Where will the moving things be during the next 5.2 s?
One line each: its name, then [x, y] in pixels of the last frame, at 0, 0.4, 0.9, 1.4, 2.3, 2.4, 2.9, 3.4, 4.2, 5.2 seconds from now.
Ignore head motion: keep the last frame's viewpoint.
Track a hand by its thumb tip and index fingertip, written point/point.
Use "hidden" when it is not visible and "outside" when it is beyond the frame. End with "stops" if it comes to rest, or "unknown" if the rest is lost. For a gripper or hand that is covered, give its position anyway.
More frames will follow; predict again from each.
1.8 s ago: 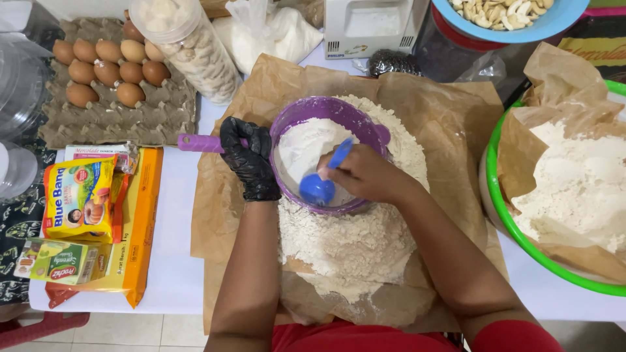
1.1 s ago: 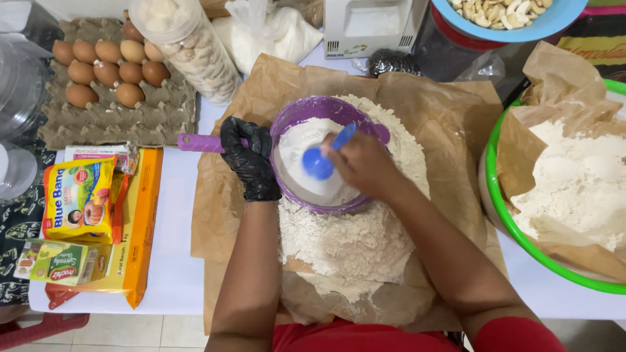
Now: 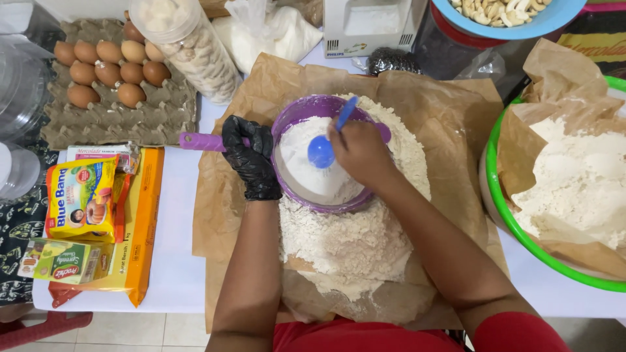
blue plastic measuring scoop: [326, 144] [321, 129] [297, 149] [324, 141] [311, 173] [319, 163] [331, 155] [315, 176] [307, 167] [323, 159]
right hand: [329, 132]/[333, 146] [328, 134]/[324, 133] [307, 150]/[293, 147] [333, 143]/[326, 148] [312, 161]/[311, 171] [320, 151]/[320, 156] [331, 145]/[324, 149] [312, 166]/[312, 175] [307, 163]/[308, 165] [324, 154]/[322, 156]

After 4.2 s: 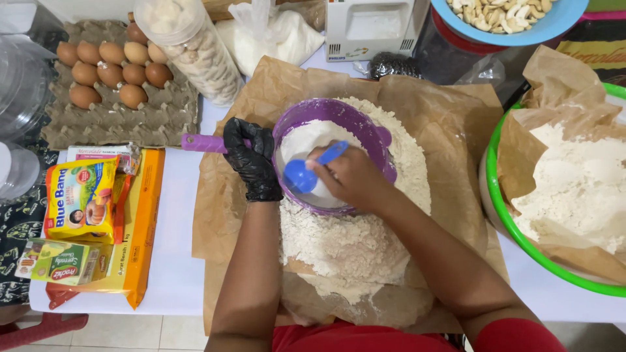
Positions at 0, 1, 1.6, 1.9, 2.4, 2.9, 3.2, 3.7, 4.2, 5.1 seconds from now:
blue plastic measuring scoop: [308, 170] [324, 162] [344, 175] [336, 153] [323, 170] [324, 154] [305, 165] [349, 129] [321, 175] [320, 164]
right hand: [308, 165]/[309, 168] [325, 157]/[323, 159] [338, 174]/[349, 182] [338, 147]/[332, 154] [327, 162]/[324, 166] [327, 147]/[333, 156] [309, 157]/[308, 161] [349, 127]/[350, 126] [318, 166]/[327, 180] [330, 156]/[329, 168]

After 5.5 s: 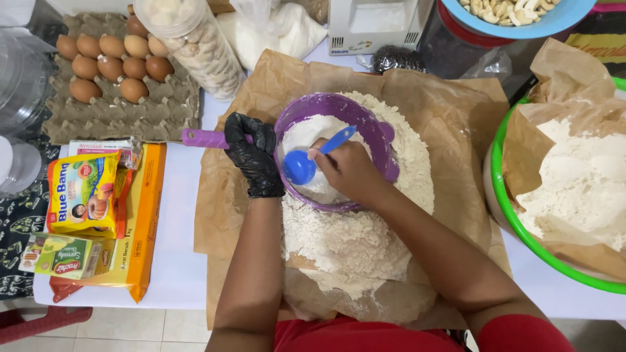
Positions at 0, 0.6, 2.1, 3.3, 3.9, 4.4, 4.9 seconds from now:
blue plastic measuring scoop: [307, 160] [330, 157] [314, 165] [325, 150] [325, 172] [333, 155] [317, 136]
right hand: [314, 153]/[315, 163] [329, 147]/[335, 155] [318, 159]/[319, 164] [328, 144]/[330, 148] [323, 157]/[325, 170] [336, 149]/[330, 147] [321, 143]/[321, 141]

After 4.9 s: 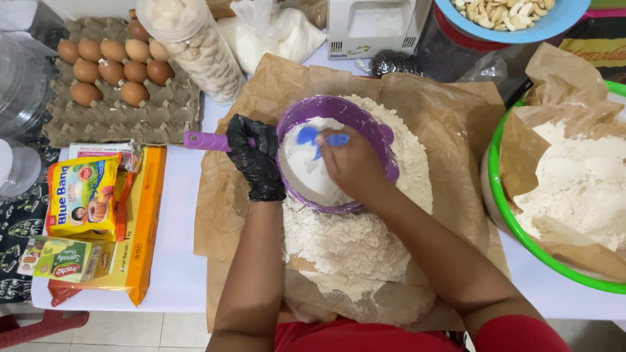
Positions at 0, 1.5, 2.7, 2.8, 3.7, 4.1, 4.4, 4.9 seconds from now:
blue plastic measuring scoop: [315, 138] [322, 150] [306, 151] [307, 150] [361, 147] [351, 167] [329, 154] [332, 154]
right hand: [319, 145]/[319, 142] [322, 142]/[323, 147] [305, 146]/[303, 148] [312, 147]/[312, 151] [362, 144]/[358, 140] [352, 160]/[350, 173] [334, 148]/[322, 151] [339, 146]/[337, 152]

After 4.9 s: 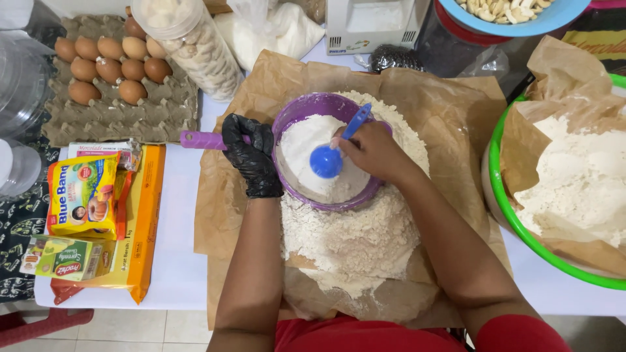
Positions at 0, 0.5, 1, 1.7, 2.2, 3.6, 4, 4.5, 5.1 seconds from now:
blue plastic measuring scoop: [333, 152] [332, 147] [312, 148] [334, 131] [303, 156] [316, 148] [337, 140] [324, 141] [327, 164]
right hand: [340, 143]/[338, 149] [333, 137]/[337, 145] [315, 147]/[319, 154] [337, 126]/[334, 124] [306, 152]/[299, 153] [324, 150]/[316, 149] [341, 130]/[345, 138] [330, 136]/[326, 138] [330, 154]/[329, 163]

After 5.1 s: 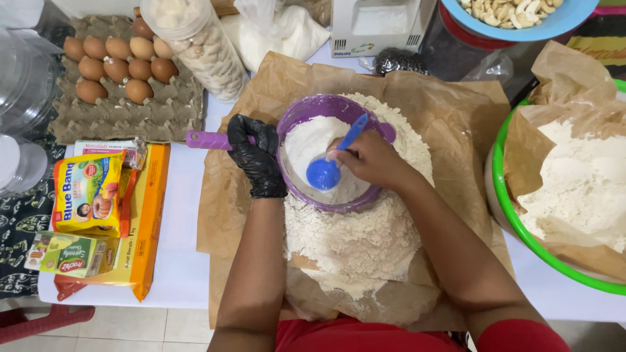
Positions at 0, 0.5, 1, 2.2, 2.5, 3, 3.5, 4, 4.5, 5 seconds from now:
blue plastic measuring scoop: [330, 164] [334, 149] [328, 137] [355, 126] [358, 162] [337, 148] [334, 151] [335, 137] [323, 145] [329, 173]
right hand: [332, 154]/[331, 163] [337, 144]/[337, 153] [333, 133]/[330, 136] [360, 133]/[355, 127] [352, 160]/[366, 163] [335, 141]/[332, 152] [342, 142]/[340, 150] [340, 124]/[343, 136] [328, 138]/[329, 144] [335, 162]/[329, 168]

